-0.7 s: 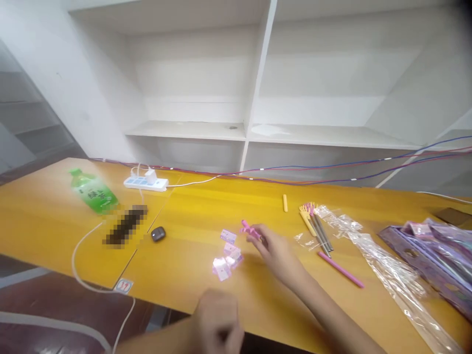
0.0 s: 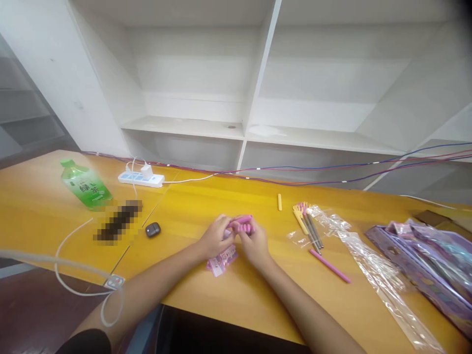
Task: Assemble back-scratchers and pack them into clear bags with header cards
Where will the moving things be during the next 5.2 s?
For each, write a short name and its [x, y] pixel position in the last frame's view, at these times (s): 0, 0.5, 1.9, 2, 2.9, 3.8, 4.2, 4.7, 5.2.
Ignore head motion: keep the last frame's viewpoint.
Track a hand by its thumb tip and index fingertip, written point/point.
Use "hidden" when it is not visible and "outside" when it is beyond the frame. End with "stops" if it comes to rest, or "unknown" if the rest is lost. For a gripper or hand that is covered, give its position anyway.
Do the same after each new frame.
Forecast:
telescopic metal back-scratcher with pink claw: [246, 227] [276, 219] [280, 219] [279, 220] [275, 225] [269, 213] [256, 216] [247, 220] [244, 223]
pink tube handle: [237, 221] [233, 217] [236, 227] [235, 226] [235, 228] [231, 226] [215, 221] [214, 219] [216, 223]
left hand: [237, 231]/[238, 228] [231, 220]/[227, 231] [236, 227]/[237, 230] [236, 227]/[237, 230] [234, 227]/[239, 229] [236, 230]/[235, 231] [222, 222]/[225, 223] [210, 209]/[215, 211] [211, 213]/[215, 217]
right hand: [237, 224]/[234, 225] [283, 204]/[272, 212] [286, 205]/[281, 211] [285, 205]/[281, 211] [273, 213]/[272, 216] [244, 219]/[240, 220] [287, 201]/[281, 205] [273, 206]/[264, 214] [262, 209]/[258, 215]

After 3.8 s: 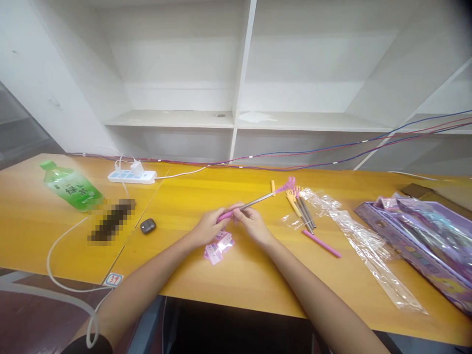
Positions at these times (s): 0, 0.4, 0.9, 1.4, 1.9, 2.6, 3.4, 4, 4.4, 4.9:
telescopic metal back-scratcher with pink claw: [261, 199] [249, 203] [241, 208] [237, 211] [233, 214] [232, 216] [230, 219] [262, 229] [278, 238] [272, 231]
pink tube handle: [225, 215] [210, 212] [208, 210] [210, 214] [210, 216] [215, 219] [197, 218] [146, 216] [146, 220] [138, 213]
left hand: [231, 219]/[230, 220] [217, 213]/[220, 213] [203, 201]/[208, 203] [204, 204]/[208, 209] [207, 206]/[211, 210] [226, 220]/[226, 223] [221, 221]/[214, 227] [176, 216]/[164, 223] [168, 212]/[163, 219] [157, 204]/[150, 215]
right hand: [237, 208]/[233, 209] [278, 186]/[274, 190] [264, 192]/[257, 200] [254, 196]/[251, 203] [247, 200]/[244, 206] [239, 205]/[237, 206] [231, 215]/[238, 221] [360, 231]/[368, 241] [381, 241]/[396, 255] [365, 237]/[383, 252]

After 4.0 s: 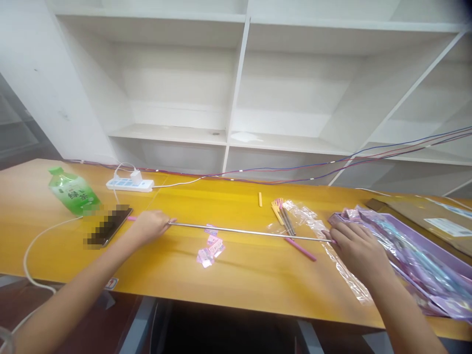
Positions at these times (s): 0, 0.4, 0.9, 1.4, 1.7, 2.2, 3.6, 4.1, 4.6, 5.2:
telescopic metal back-scratcher with pink claw: [249, 233] [262, 241] [257, 235] [236, 228] [220, 238] [224, 245] [245, 241] [247, 244] [240, 243] [226, 254]
pink tube handle: [146, 220] [146, 223] [139, 217] [186, 224] [192, 236] [196, 242] [137, 226] [139, 227] [171, 236] [195, 251]
left hand: [173, 220]/[162, 227] [167, 217]/[161, 223] [157, 209]/[149, 219] [198, 219]/[191, 227] [206, 239]/[200, 240] [212, 248]/[212, 248] [153, 225]/[155, 231] [154, 226]/[156, 232] [188, 240]/[190, 243] [212, 253]/[214, 259]
right hand: [326, 235]/[333, 243] [343, 243]/[355, 255] [333, 241]/[347, 254] [267, 223]/[270, 233] [234, 234]/[235, 242] [230, 240]/[233, 246] [317, 244]/[324, 258] [316, 246]/[324, 260] [279, 242]/[275, 251] [236, 250]/[230, 258]

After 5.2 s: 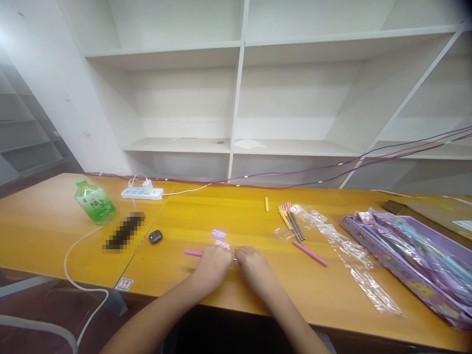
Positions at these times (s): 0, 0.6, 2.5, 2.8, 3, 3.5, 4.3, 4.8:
telescopic metal back-scratcher with pink claw: [235, 259] [236, 258] [261, 258] [261, 258] [260, 256] [233, 228] [241, 222] [242, 224]
pink tube handle: [204, 255] [206, 254] [151, 237] [151, 239] [154, 240] [207, 225] [219, 231] [220, 233]
left hand: [220, 257]/[223, 263] [223, 256]/[225, 263] [165, 237]/[166, 245] [166, 239]/[167, 246] [171, 237]/[171, 244] [222, 232]/[222, 235] [231, 230]/[228, 232] [232, 232]/[229, 234]

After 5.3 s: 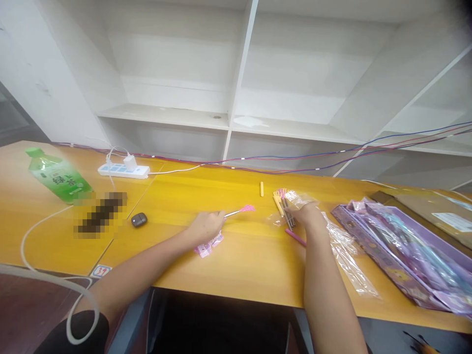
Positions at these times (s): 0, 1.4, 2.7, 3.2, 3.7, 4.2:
telescopic metal back-scratcher with pink claw: [235, 212] [240, 201] [231, 210] stops
pink tube handle: [210, 219] [223, 220] hidden hidden hidden hidden
clear bag with header: hidden [227, 187] [181, 177] [185, 179] [183, 177] [188, 177]
left hand: [224, 220]/[220, 222] [232, 219]/[229, 226] [218, 202]/[215, 193] [212, 194]/[220, 196] [225, 209]/[225, 201] [229, 214]/[229, 205]
right hand: [284, 207]/[308, 202] [235, 202]/[233, 209] [233, 210]/[230, 217] [231, 210]/[229, 219] [230, 211]/[228, 209] [231, 210]/[235, 209]

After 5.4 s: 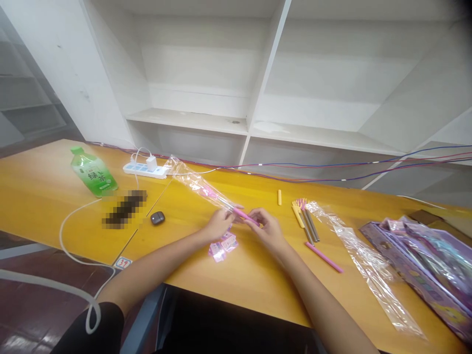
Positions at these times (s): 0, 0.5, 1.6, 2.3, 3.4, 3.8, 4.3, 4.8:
telescopic metal back-scratcher with pink claw: [222, 199] [211, 194] [221, 188] [219, 203] [220, 194] [221, 191] [223, 192] [226, 193]
pink tube handle: [246, 217] [234, 209] [235, 214] [238, 216] [233, 214] [234, 211] [235, 212] [238, 215]
clear bag with header: [201, 185] [196, 180] [211, 172] [218, 202] [220, 194] [221, 191] [223, 190] [226, 193]
left hand: [242, 214]/[243, 209] [227, 198]/[228, 197] [235, 214]/[238, 212] [248, 229]/[248, 231] [243, 217]/[240, 220] [247, 225]/[245, 221] [246, 230]/[246, 224] [249, 232]/[245, 230]
right hand: [246, 220]/[249, 219] [248, 220]/[243, 217] [241, 229]/[240, 224] [244, 227]/[242, 219] [242, 224]/[241, 225] [243, 221]/[244, 221] [244, 221]/[247, 231] [244, 220]/[248, 232]

